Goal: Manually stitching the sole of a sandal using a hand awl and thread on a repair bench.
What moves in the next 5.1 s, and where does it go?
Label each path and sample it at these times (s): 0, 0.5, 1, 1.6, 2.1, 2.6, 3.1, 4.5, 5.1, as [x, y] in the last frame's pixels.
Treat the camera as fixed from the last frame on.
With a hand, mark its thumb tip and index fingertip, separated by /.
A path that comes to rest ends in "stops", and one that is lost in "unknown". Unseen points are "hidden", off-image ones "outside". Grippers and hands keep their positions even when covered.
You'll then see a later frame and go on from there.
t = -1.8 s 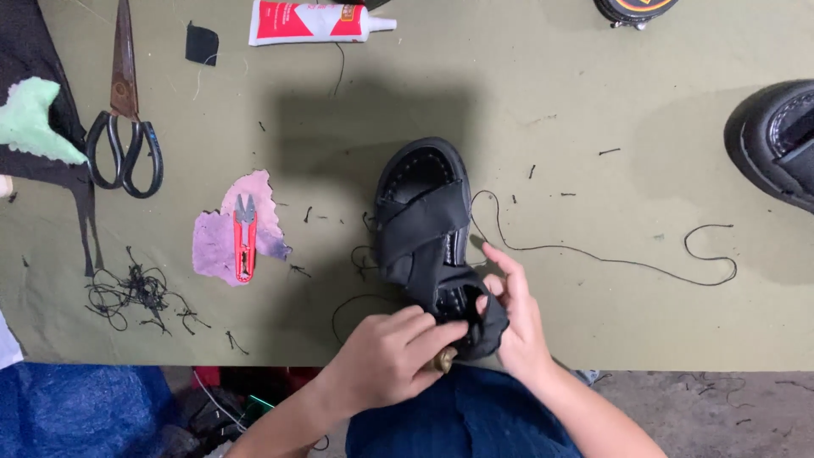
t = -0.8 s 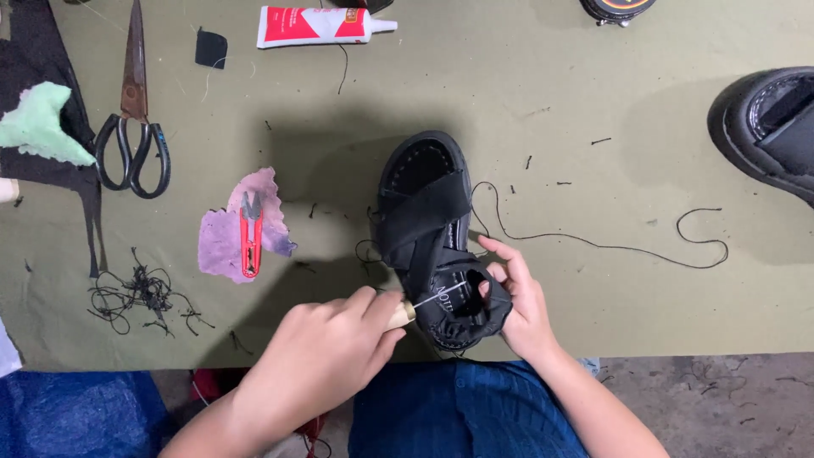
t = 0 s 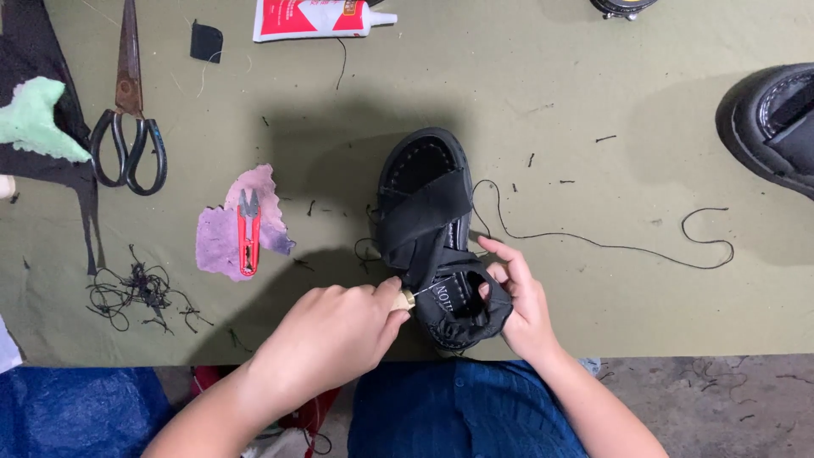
black sandal: [435, 235] [431, 239] [426, 231] [420, 230] [420, 228] [419, 228] [423, 226] [449, 226] [428, 242]
wooden-handled awl: [404, 299] [413, 299] [411, 296] [412, 291] [411, 291] [412, 294] [414, 287] [407, 297] [384, 303]
left hand: [397, 314]/[385, 300] [407, 317]/[395, 302] [410, 313]/[402, 289] [412, 305]/[405, 284] [411, 306]/[404, 287] [412, 309]/[405, 284] [413, 301]/[405, 282] [409, 310]/[405, 286] [377, 316]/[394, 281]
right hand: [483, 282]/[483, 242] [472, 362]/[467, 298] [451, 341]/[443, 313] [452, 330]/[441, 313] [454, 323]/[438, 310] [454, 320]/[437, 309] [455, 317]/[439, 303] [507, 318]/[493, 247] [455, 318]/[468, 267]

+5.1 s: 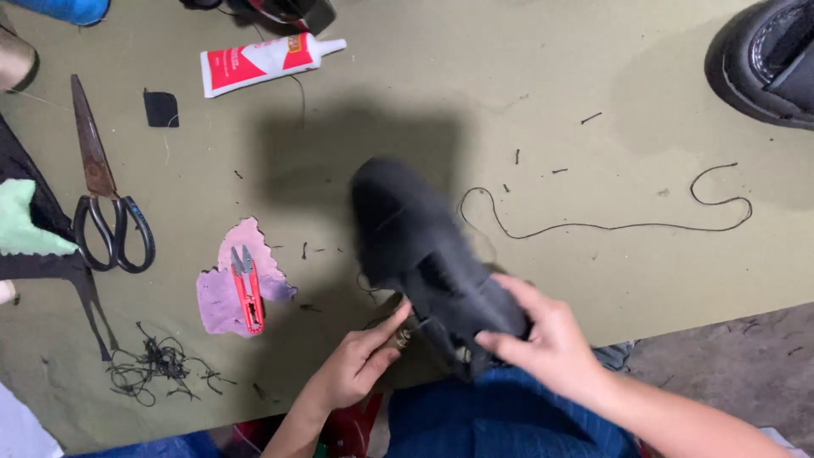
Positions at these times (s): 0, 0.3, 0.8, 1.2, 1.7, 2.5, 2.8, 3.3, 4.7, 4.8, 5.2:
black sandal: [432, 267] [427, 259] [434, 240] [442, 243] [444, 242] [426, 252] [418, 254] [420, 271] [426, 263] stops
wooden-handled awl: [401, 338] [383, 348] [416, 363] [431, 330] [425, 321] [409, 326] [395, 332] [400, 340] [415, 330] stops
left hand: [397, 354]/[407, 312] [379, 363]/[389, 326] [410, 375]/[413, 335] [431, 344]/[421, 308] [423, 339]/[416, 300] [405, 341]/[402, 311] [391, 343]/[389, 318] [396, 349]/[398, 326] [415, 341]/[413, 315] stops
right hand: [477, 343]/[480, 285] [490, 335]/[475, 275] [496, 282]/[481, 247] [505, 264]/[488, 254] [502, 266]/[487, 256] [475, 324]/[481, 252] [455, 332]/[458, 274] [468, 338]/[461, 272] [457, 341]/[455, 296] stops

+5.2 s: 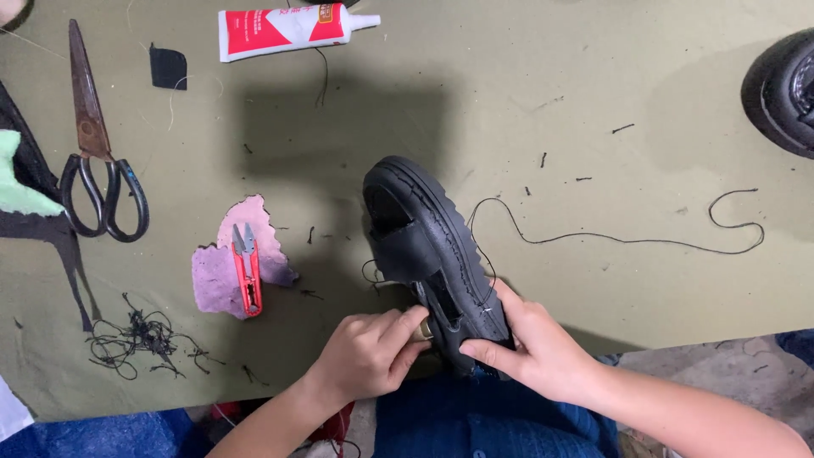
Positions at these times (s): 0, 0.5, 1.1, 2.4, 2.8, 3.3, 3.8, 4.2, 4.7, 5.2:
black sandal: [436, 262] [437, 262] [431, 279] [437, 237] [432, 236] [421, 238] [431, 236] [432, 238] [434, 234] [428, 238]
wooden-handled awl: [424, 329] [429, 328] [418, 333] [428, 293] [421, 293] [411, 299] [418, 295] [419, 297] [422, 293] [431, 298]
long black thread: [625, 240] [625, 240] [625, 240] [593, 175] [554, 183] [514, 209] [525, 218] [516, 222] [514, 225] [513, 215]
left hand: [425, 339]/[425, 312] [429, 341]/[429, 312] [421, 344]/[405, 336] [440, 299]/[424, 294] [434, 304]/[424, 292] [431, 307]/[420, 297] [438, 303]/[427, 292] [438, 302]/[425, 294] [438, 297]/[431, 298] [434, 281]/[440, 304]
right hand: [463, 344]/[464, 299] [462, 344]/[465, 302] [482, 351]/[464, 301] [728, 134]/[703, 153] [546, 184]/[538, 183] [495, 246]/[486, 246] [506, 262]/[519, 260] [500, 268]/[512, 263] [500, 274]/[506, 279] [517, 259]/[507, 261]

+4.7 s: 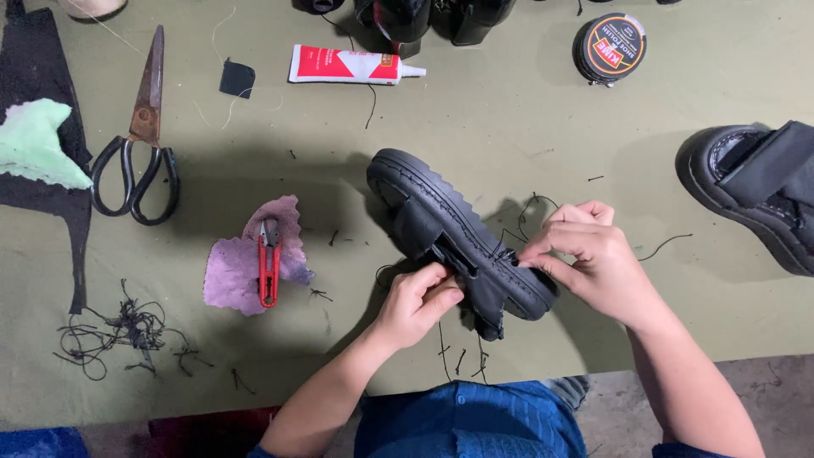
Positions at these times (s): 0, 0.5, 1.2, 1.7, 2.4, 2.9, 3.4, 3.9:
wooden-handled awl: [443, 289] [449, 295] [456, 295] [454, 299] [453, 298] [452, 305] [454, 315] [451, 317]
long black thread: [524, 235] [523, 227] [582, 234] stops
left hand: [458, 292]/[449, 295] [453, 279]/[456, 302] [454, 277]/[468, 293] [448, 286]/[473, 298] [458, 308]/[447, 287] [447, 300]/[459, 308] [441, 308]/[465, 324] [439, 314]/[462, 324]
right hand: [522, 262]/[527, 266] [535, 252]/[526, 254] [522, 279]/[522, 255] [496, 279]/[512, 247] [497, 277]/[514, 250] stops

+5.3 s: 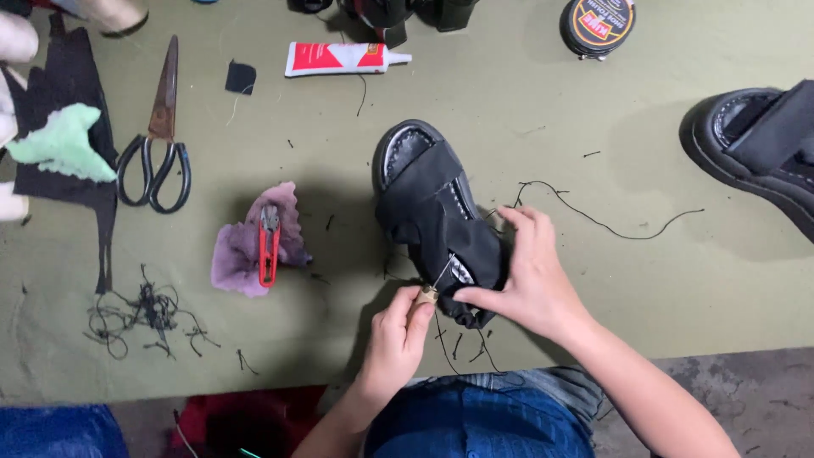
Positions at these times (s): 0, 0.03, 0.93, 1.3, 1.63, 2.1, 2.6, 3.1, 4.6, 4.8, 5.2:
black sandal: [439, 223] [440, 222] [451, 212] [446, 211] [443, 209] [442, 205] [442, 203] [447, 209] [453, 227] [455, 227] [471, 231]
wooden-handled awl: [427, 295] [428, 295] [424, 291] [410, 288] [416, 274] [417, 266] [419, 265] [433, 266] hidden hidden [437, 147]
left hand: [426, 305]/[429, 299] [426, 305]/[428, 298] [426, 308]/[412, 296] [411, 304]/[400, 287] [416, 286]/[405, 271] [415, 275]/[407, 273] [416, 272]/[416, 266] [429, 271]/[436, 260] unknown
right hand: [460, 291]/[502, 209] [461, 290]/[499, 208] [503, 220]/[484, 217] [494, 220]/[481, 215] [486, 225]/[479, 215] [476, 227]/[477, 213] [476, 226]/[478, 214] [477, 231]/[481, 214] [488, 236]/[486, 225] [499, 229]/[489, 226] [547, 201]/[533, 190]

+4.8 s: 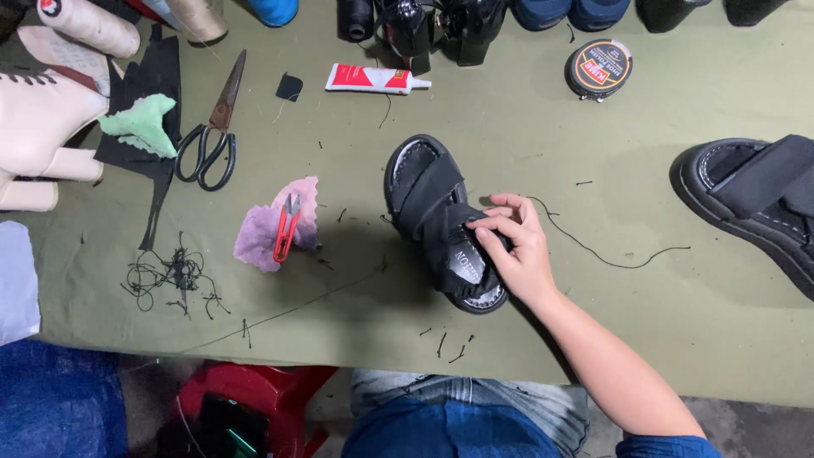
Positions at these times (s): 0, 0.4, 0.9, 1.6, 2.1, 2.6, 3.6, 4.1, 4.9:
black sandal: [443, 223] [456, 228] [443, 239] [408, 246] [399, 240] [398, 238] [402, 241] [402, 240] [387, 248]
wooden-handled awl: hidden [434, 151] [454, 160] [398, 181] [403, 167] [390, 180] [372, 195] [376, 193] [345, 215]
long black thread: [575, 240] [575, 240] [509, 229] [476, 266] [519, 267] [535, 265] [586, 346] [593, 332] [615, 333]
right hand: [481, 229]/[473, 226] [529, 211]/[518, 201] [501, 227]/[501, 212] [453, 256]/[454, 261] [530, 235]/[520, 259] [535, 242]/[536, 278] [703, 391]/[692, 401] [710, 365]/[705, 378] [706, 411]/[704, 426]

